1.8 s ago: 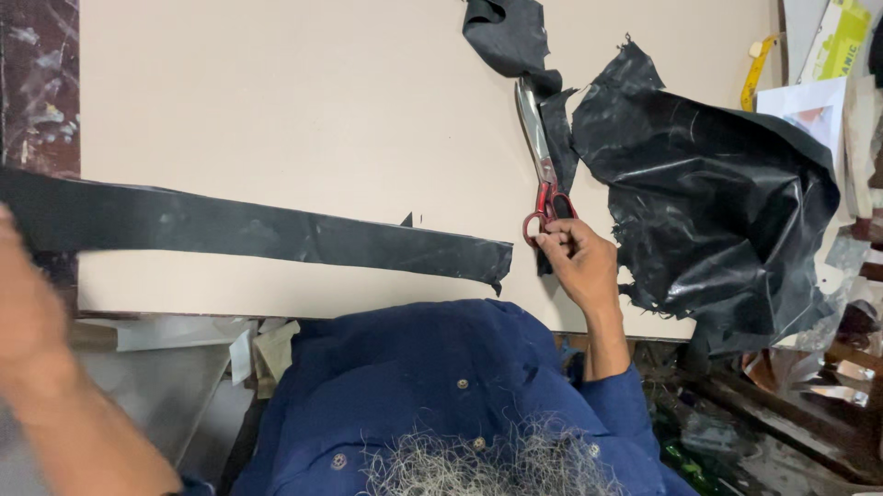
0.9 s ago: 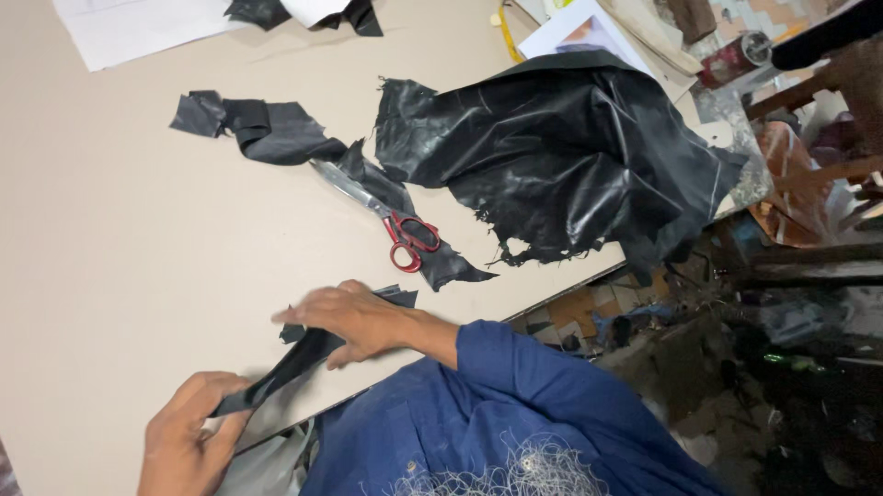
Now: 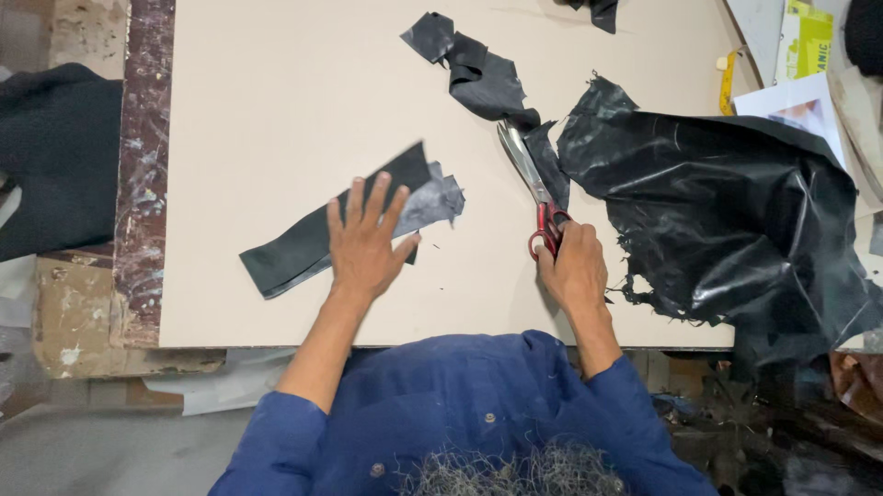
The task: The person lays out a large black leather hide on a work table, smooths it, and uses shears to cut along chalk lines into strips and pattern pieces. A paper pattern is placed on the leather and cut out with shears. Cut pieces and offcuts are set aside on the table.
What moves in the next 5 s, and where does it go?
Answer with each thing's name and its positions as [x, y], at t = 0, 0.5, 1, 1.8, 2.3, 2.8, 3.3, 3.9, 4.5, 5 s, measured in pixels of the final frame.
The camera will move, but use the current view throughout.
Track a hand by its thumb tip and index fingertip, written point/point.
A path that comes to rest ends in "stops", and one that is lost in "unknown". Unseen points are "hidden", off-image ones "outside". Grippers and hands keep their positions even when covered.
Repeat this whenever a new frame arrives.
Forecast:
red-handled shears: [538, 190] [530, 227] [469, 276] [472, 258] [469, 250] [515, 206] stops
long black leather strip: [345, 227] [328, 215] [322, 230] [320, 229] [318, 228] [315, 231] [343, 231] [385, 264] [319, 276] [398, 253]
left hand: [417, 241]/[405, 190] [403, 230]/[402, 218] [389, 209]/[384, 207] [381, 205]/[376, 199] [378, 205]/[372, 198] [376, 209]/[373, 201] [331, 200]/[328, 192] [178, 295]/[122, 276] [396, 310]/[376, 249] [132, 281]/[70, 272]
right hand: [541, 245]/[562, 228] [533, 258]/[530, 261] [495, 288]/[494, 320] [466, 297]/[507, 300] [465, 286]/[505, 288] [512, 244]/[526, 237] [406, 195]/[428, 179] [548, 207]/[563, 209] [457, 282]/[456, 259] [483, 292]/[482, 258]

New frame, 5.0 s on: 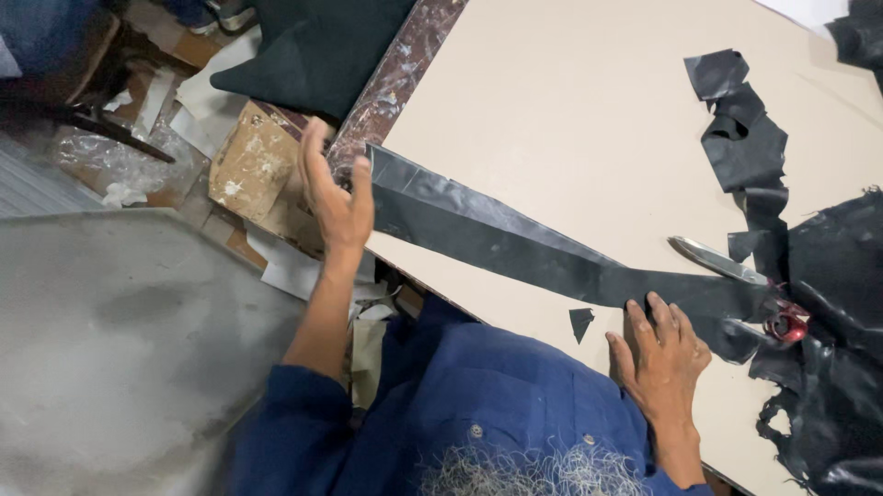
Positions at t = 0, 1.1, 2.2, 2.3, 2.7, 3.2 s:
long black leather strip: [552, 259] [551, 255] [542, 262] [560, 271] [557, 263] [519, 256]
left hand: [369, 163]/[337, 133] [399, 189]/[379, 184] [435, 260]/[427, 214] [446, 263]/[440, 216] [449, 258]/[445, 212] [441, 262]/[433, 221]
right hand: [613, 337]/[633, 307] [622, 341]/[638, 317] [644, 368]/[689, 343] [652, 369]/[693, 346] [655, 361]/[695, 339] [767, 385]/[796, 368]

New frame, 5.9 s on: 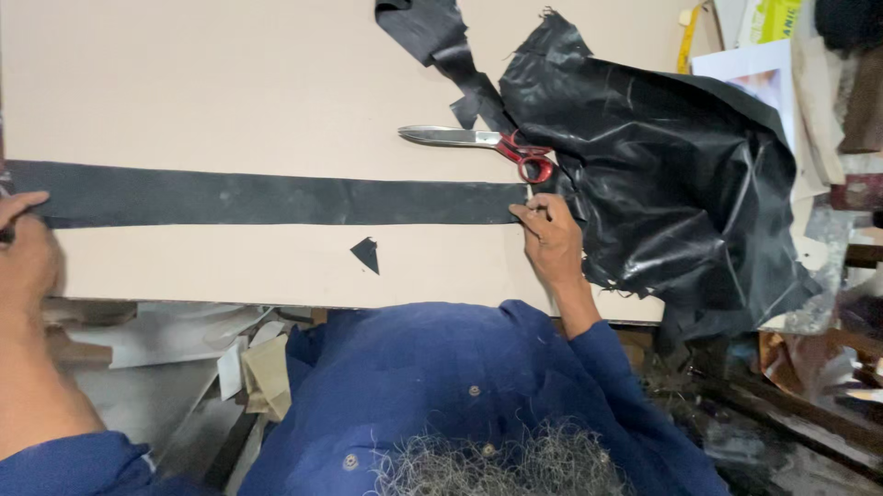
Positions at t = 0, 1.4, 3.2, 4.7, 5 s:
red-handled shears: [490, 141] [490, 141] [490, 141] [782, 243] [812, 239]
long black leather strip: [276, 198] [299, 192] outside stops
left hand: [24, 231]/[35, 211] [170, 149]/[157, 160] outside unknown
right hand: [523, 215]/[509, 205] [526, 196]/[528, 178] outside [766, 268]/[783, 267] [769, 256]/[791, 244]

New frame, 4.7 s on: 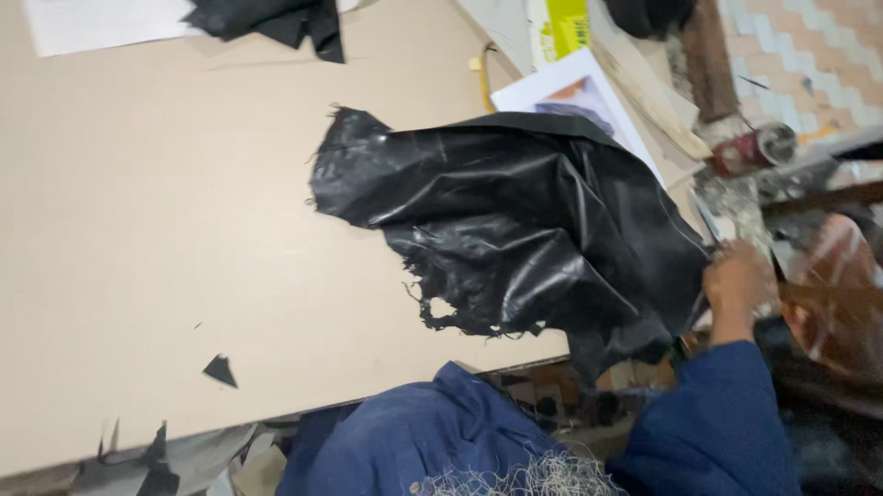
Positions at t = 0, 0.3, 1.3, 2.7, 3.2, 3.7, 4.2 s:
red-handled shears: [716, 234] [731, 226] hidden [741, 302] stops
large black leather hide: [524, 234] [524, 234] [472, 303] [269, 317] [263, 337] [273, 340] [258, 350]
right hand: [721, 261]/[739, 254] [709, 252]/[726, 231] [620, 196]/[632, 168] [528, 324]/[551, 304] [543, 351]/[566, 347] [420, 407]/[422, 367] [393, 223]/[399, 173]

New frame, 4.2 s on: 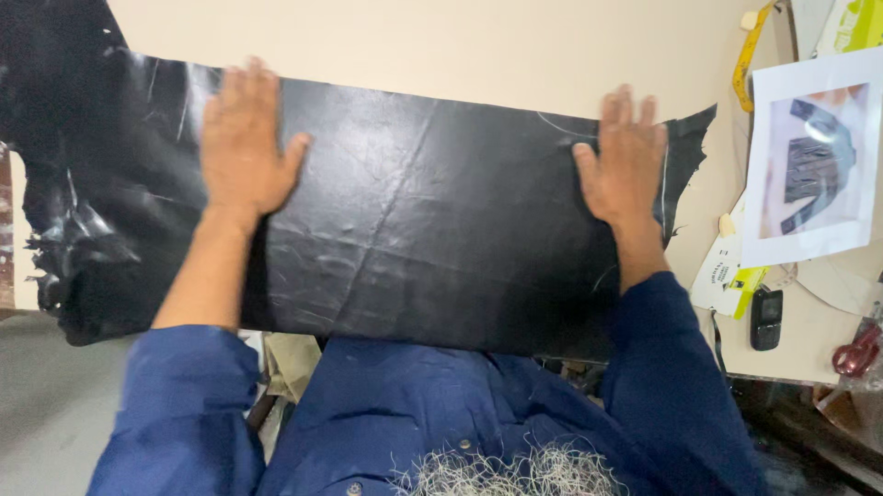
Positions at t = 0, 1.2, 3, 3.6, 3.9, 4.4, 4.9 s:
red-handled shears: outside outside outside outside outside outside [573, 395]
large black leather hide: [379, 214] [368, 243] stops
white paper pattern: hidden outside [623, 125] [682, 124] [584, 111] [538, 150] [535, 217]
left hand: [307, 136]/[264, 67] outside unknown
right hand: [576, 147]/[616, 92] outside [569, 345]/[571, 341] [767, 337]/[795, 336] [869, 374]/[875, 382] [876, 387]/[874, 398] [579, 423]/[585, 441]

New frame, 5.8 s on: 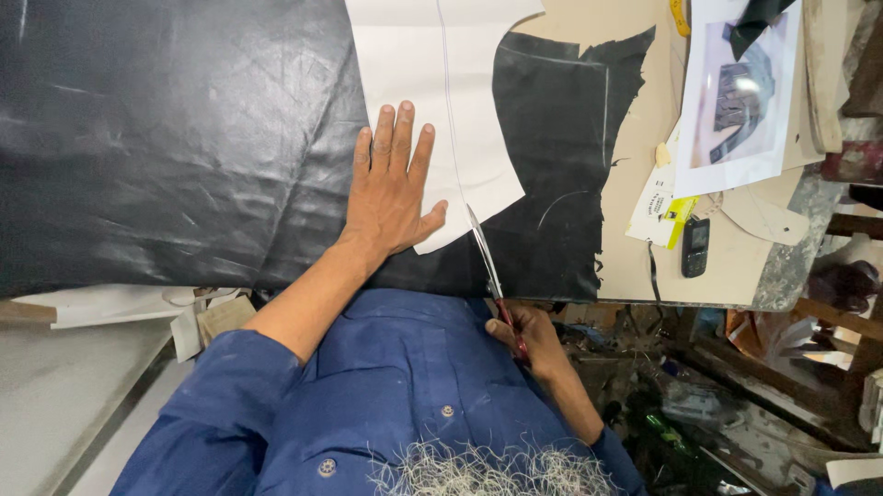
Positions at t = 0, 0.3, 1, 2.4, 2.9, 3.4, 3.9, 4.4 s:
red-handled shears: [495, 289] [494, 288] [480, 253] [462, 190] [462, 205] [457, 167] [459, 165] [456, 136]
white paper pattern: [444, 90] [445, 88] [437, 86] [426, 39] outside [428, 24] [426, 16] [424, 2]
left hand: [442, 204]/[426, 126] [441, 203]/[426, 126] [440, 204]/[420, 125] [416, 97]/[391, 25] [414, 107]/[397, 44] [412, 81]/[389, 7] [416, 77]/[390, 2] [420, 75]/outside
right hand: [486, 324]/[504, 336] [484, 321]/[503, 337] [471, 291]/[489, 312] [445, 224]/[459, 251] [446, 243]/[467, 271] [461, 234]/[450, 240] [464, 211]/[461, 226] [449, 175]/[455, 203]

